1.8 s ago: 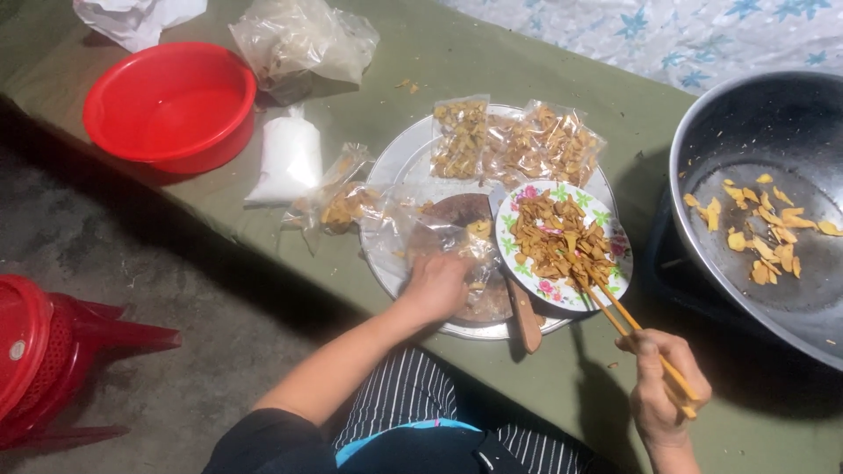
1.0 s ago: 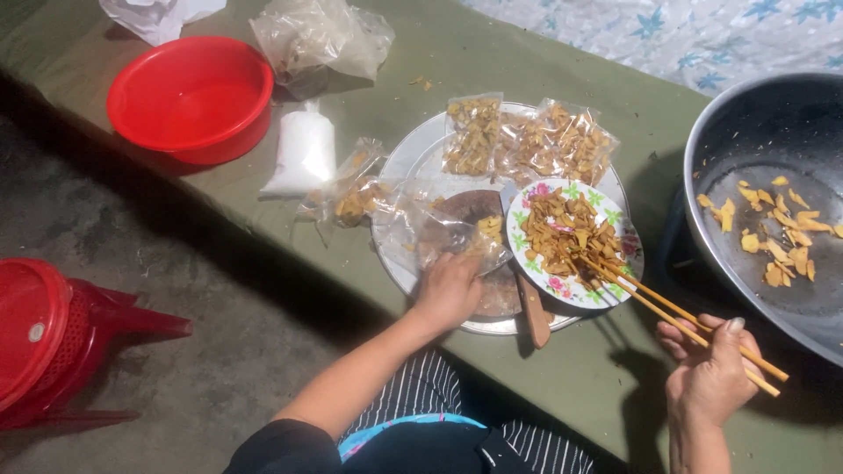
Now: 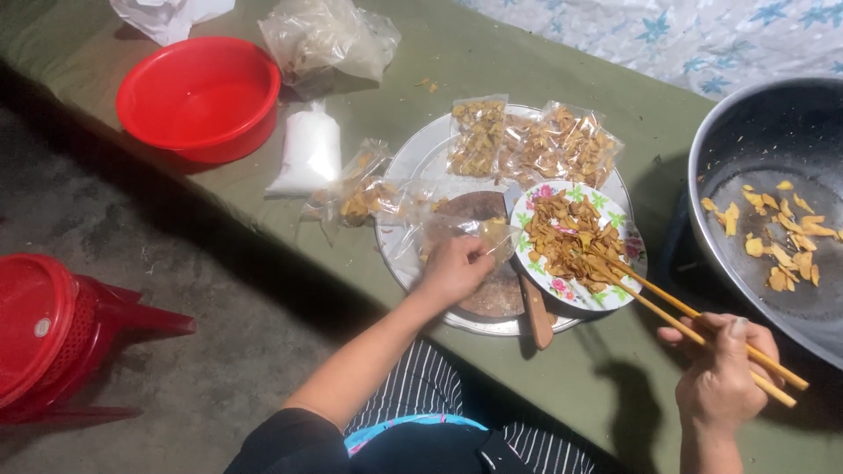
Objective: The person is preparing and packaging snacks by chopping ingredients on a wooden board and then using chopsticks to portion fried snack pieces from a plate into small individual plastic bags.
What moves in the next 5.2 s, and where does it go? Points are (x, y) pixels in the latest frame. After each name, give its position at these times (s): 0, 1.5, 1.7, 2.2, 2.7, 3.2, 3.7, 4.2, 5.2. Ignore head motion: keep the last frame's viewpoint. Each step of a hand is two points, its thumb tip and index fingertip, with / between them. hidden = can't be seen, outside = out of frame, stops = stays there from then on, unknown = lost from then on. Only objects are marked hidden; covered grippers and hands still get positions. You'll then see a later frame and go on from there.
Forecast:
pair of wooden chopsticks: (698, 327) (688, 315) (690, 329) (669, 332) (653, 331) (668, 318) (618, 301) (580, 303) (666, 305)
clear plastic snack bag: (464, 241) (457, 243) (457, 245) (454, 248) (453, 250) (452, 248) (447, 245) stops
left hand: (490, 258)/(482, 275) (480, 273)/(490, 262) (487, 275)/(498, 282) (492, 281)/(501, 268) (491, 281)/(493, 282) (481, 281)/(504, 249) (492, 277)/(506, 233) (485, 275)/(501, 234) (486, 279)/(496, 236)
right hand: (736, 321)/(718, 324) (724, 309)/(697, 309) (733, 323)/(715, 323) (704, 322)/(686, 327) (672, 320)/(663, 325) (718, 312)/(692, 318) (675, 297)/(645, 302) (592, 292)/(581, 293) (715, 305)/(695, 310)

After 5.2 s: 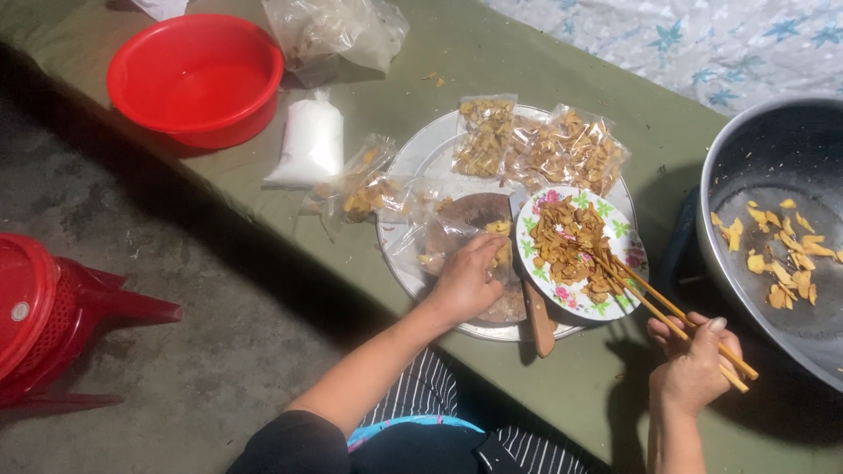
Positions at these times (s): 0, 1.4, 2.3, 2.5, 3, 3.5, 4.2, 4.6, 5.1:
pair of wooden chopsticks: (672, 317) (586, 313) (656, 301) (645, 303) (634, 303) (660, 309) (618, 315) (588, 311) (584, 304)
left hand: (495, 284)/(507, 240) (496, 288)/(517, 242) (496, 289)/(511, 244) (489, 289)/(507, 243) (492, 288)/(508, 244) (492, 286)/(507, 242) (502, 284)/(513, 230) (497, 285)/(526, 242) (500, 292)/(535, 251)
right hand: (721, 320)/(700, 324) (613, 305)/(594, 308) (693, 295)/(677, 293) (684, 296)/(664, 299) (673, 299)/(660, 305) (707, 306)/(686, 313) (676, 312)/(649, 313) (611, 299)/(597, 306) (598, 287)/(580, 290)

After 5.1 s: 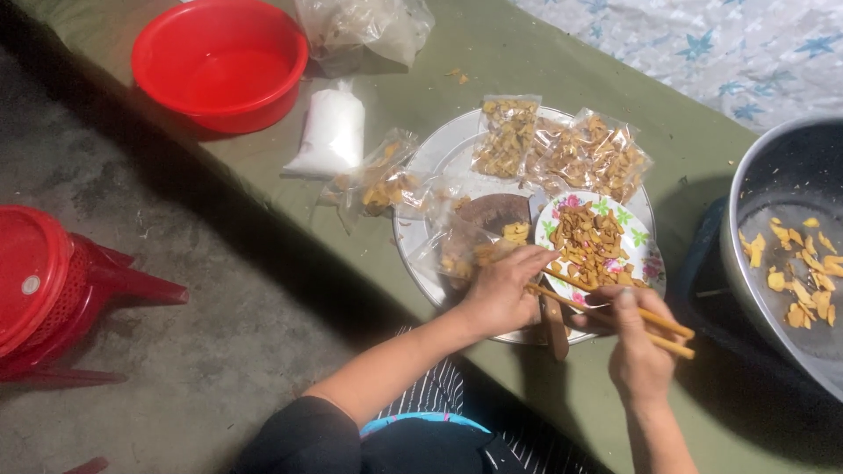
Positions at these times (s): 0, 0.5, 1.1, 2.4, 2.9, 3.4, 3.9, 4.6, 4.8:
pair of wooden chopsticks: (606, 308) (665, 354) (638, 334) (669, 297) (646, 269) (689, 320) (671, 323) (664, 332) (669, 327)
left hand: (519, 292)/(558, 253) (515, 285)/(550, 242) (521, 293)/(551, 245) (515, 292)/(534, 258) (517, 293)/(529, 276) (519, 295)/(536, 287) (516, 295)/(536, 285) (517, 290)/(548, 278) (515, 278)/(550, 261)
right hand: (622, 292)/(603, 294) (715, 343)/(687, 348) (689, 328)/(661, 335) (719, 291)/(696, 294) (676, 260)/(668, 268) (732, 321)/(716, 315) (713, 326)/(697, 323) (709, 335)/(689, 335) (719, 333)/(698, 333)

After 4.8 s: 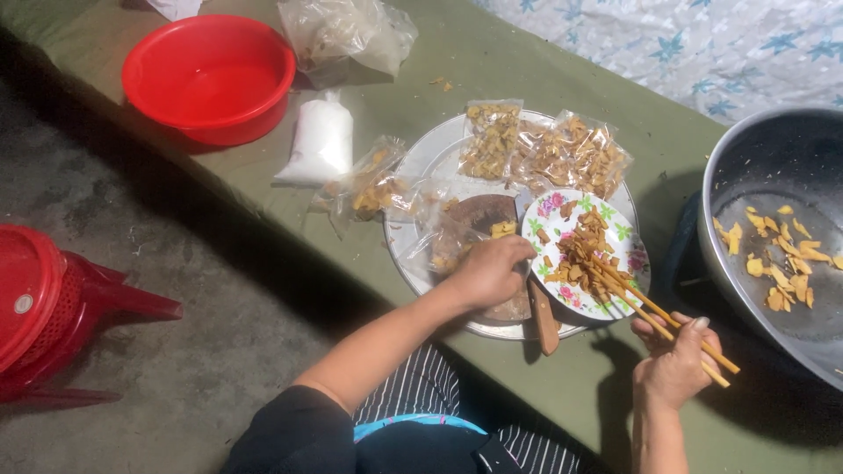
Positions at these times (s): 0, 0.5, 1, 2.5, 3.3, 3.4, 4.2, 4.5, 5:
pair of wooden chopsticks: (656, 317) (683, 316) (614, 299) (611, 316) (551, 282) (546, 280) (558, 286) (548, 283) (556, 293)
left hand: (505, 274)/(538, 257) (522, 263)/(547, 236) (525, 270)/(555, 234) (512, 306)/(525, 297) stops
right hand: (704, 320)/(684, 322) (737, 315)/(703, 315) (644, 286)/(625, 296) (651, 304)/(636, 315) (577, 276)/(566, 281) (578, 278)/(564, 281) (586, 278)/(578, 284) (575, 278)/(565, 283) (590, 276)/(578, 284)

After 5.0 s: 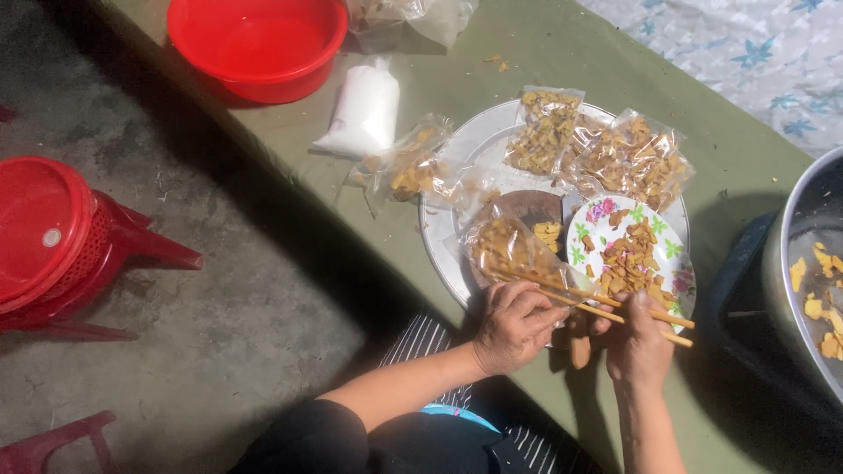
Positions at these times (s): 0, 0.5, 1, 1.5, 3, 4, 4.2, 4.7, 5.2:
pair of wooden chopsticks: (595, 304) (626, 318) (638, 323) (701, 372) (654, 356) (664, 344) (693, 360) (690, 379) (681, 369)
clear plastic snack bag: (512, 254) (517, 258) (528, 267) (530, 265) (522, 264) stops
left hand: (557, 317)/(566, 310) (545, 326)/(543, 287) (530, 315)/(521, 235) (538, 315)/(542, 261) (534, 324)/(531, 313) (530, 329)/(531, 303) (530, 331)/(530, 302) (528, 336)/(530, 309) (530, 336)/(531, 311)
right hand: (637, 293)/(621, 299) (668, 318)/(653, 319) (687, 330)/(671, 331) (760, 373)/(733, 378) (697, 356)/(676, 357) (719, 342)/(685, 345) (777, 374)/(732, 371) (729, 399)/(719, 389) (728, 390)/(709, 380)

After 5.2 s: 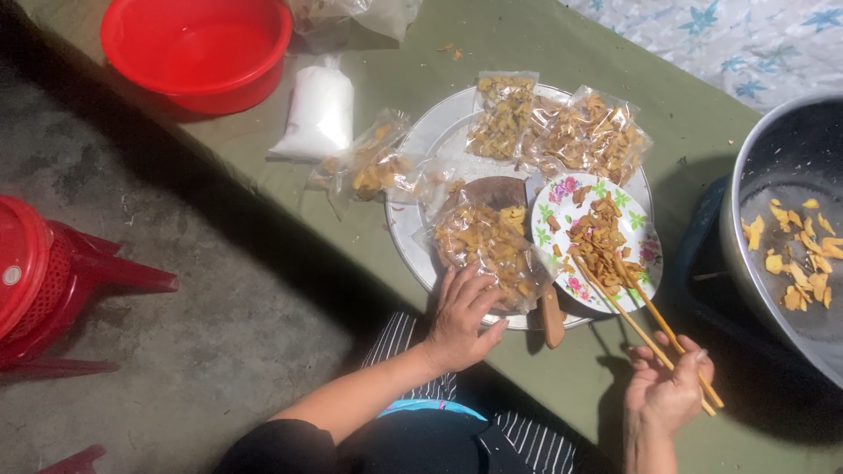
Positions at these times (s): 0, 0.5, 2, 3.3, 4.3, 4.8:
pair of wooden chopsticks: (656, 336) (654, 326) (663, 345) (608, 304) (596, 293) (608, 316)
left hand: (504, 321)/(502, 296) (530, 329)/(538, 301) (529, 282)/(546, 264) (533, 316)/(558, 295) (530, 313)/(555, 295) (513, 302)/(505, 265)
right hand: (701, 351)/(683, 344) (705, 343)/(681, 339) (724, 347)/(698, 350) (647, 305)/(633, 306) (634, 289)/(616, 293) (648, 312)/(633, 313)

